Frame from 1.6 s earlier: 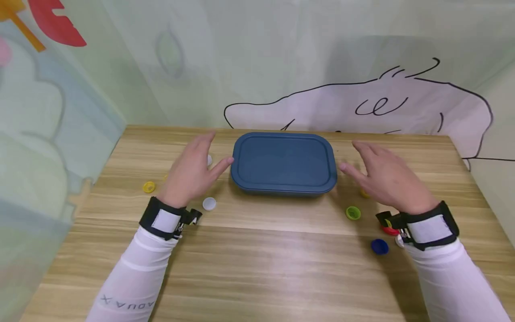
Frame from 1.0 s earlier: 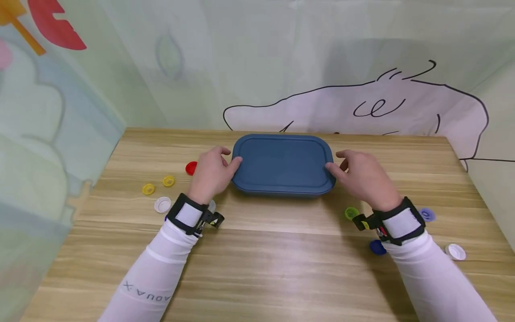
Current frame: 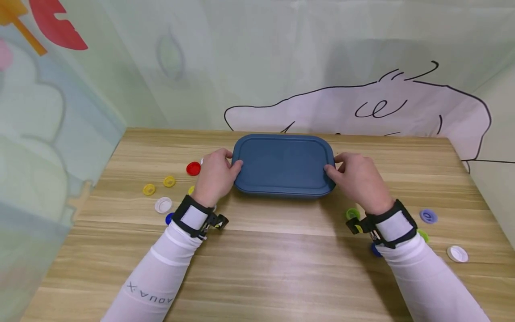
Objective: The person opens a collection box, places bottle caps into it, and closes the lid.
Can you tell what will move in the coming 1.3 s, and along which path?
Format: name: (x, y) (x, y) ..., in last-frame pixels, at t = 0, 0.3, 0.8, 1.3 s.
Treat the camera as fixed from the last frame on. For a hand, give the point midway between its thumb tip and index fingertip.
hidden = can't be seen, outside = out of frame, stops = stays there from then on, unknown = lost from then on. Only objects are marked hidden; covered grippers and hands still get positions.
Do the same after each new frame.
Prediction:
dark blue box lid: (284, 164) (284, 165) (284, 162) (295, 149)
left hand: (243, 159) (243, 160) (243, 157) (251, 150)
right hand: (335, 166) (335, 166) (336, 162) (351, 147)

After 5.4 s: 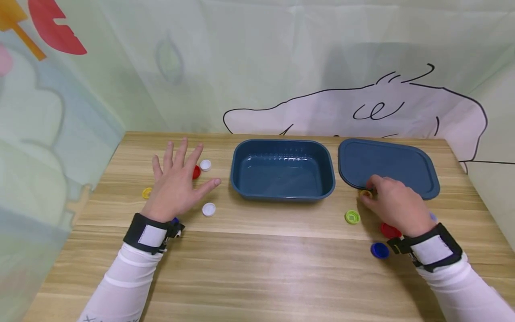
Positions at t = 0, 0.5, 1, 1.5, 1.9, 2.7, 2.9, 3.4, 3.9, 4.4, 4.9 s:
yellow bottle cap: (365, 194) (367, 189) (335, 174) (310, 175) (306, 184) stops
green bottle cap: (352, 216) (352, 216) (352, 216) (352, 216) (352, 216) (352, 216) (352, 216) (353, 215) (360, 197) (333, 168) (311, 165)
right hand: (369, 195) (368, 192) (336, 178) (312, 179) (313, 177) (357, 204) (356, 210) (353, 218) (359, 202) (334, 174) (313, 170)

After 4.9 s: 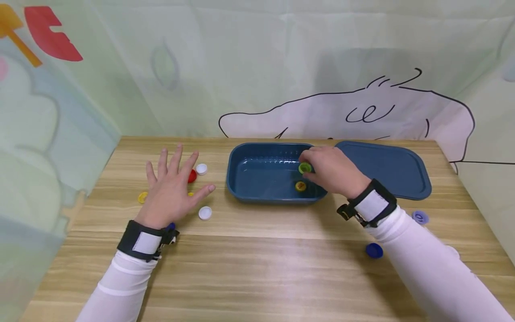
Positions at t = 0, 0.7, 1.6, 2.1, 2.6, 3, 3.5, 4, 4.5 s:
dark blue bottle cap: (374, 250) (374, 250) (374, 250) (374, 250) (383, 251) (381, 247) (352, 196) (301, 183) (299, 193)
right hand: (307, 172) (320, 166) (364, 214) (367, 245) (373, 251) (378, 248) (347, 201) (301, 187) (306, 183)

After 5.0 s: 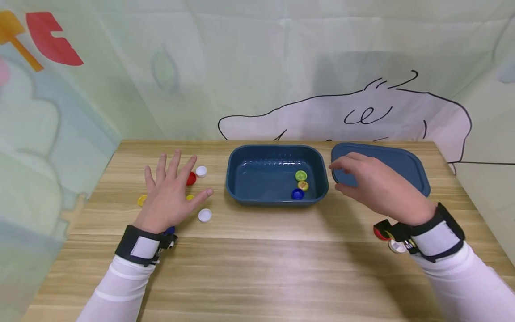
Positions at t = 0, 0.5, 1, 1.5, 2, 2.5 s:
lavender bottle cap: hidden (417, 217) (417, 217) (416, 209) (381, 178) (317, 172)

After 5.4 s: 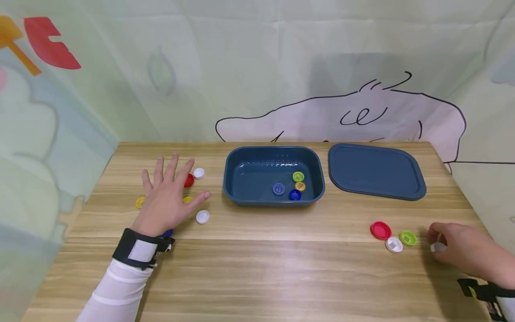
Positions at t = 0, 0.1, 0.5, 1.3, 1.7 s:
white bottle cap: (439, 247) (439, 247) (438, 233) (364, 175) (310, 164)
right hand: (435, 246) (436, 246) (432, 234) (362, 181) (310, 170)

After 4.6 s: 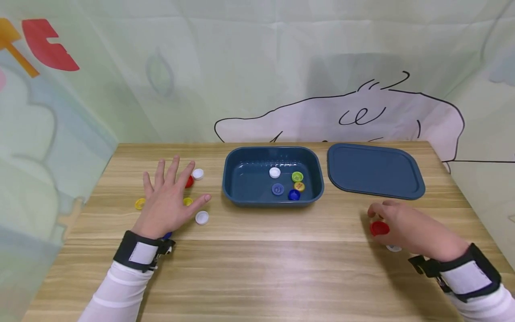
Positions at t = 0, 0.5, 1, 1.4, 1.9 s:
red bottle cap: (380, 228) (380, 225) (369, 193) (341, 177) (319, 168)
right hand: (376, 229) (377, 227) (366, 201) (339, 185) (321, 175)

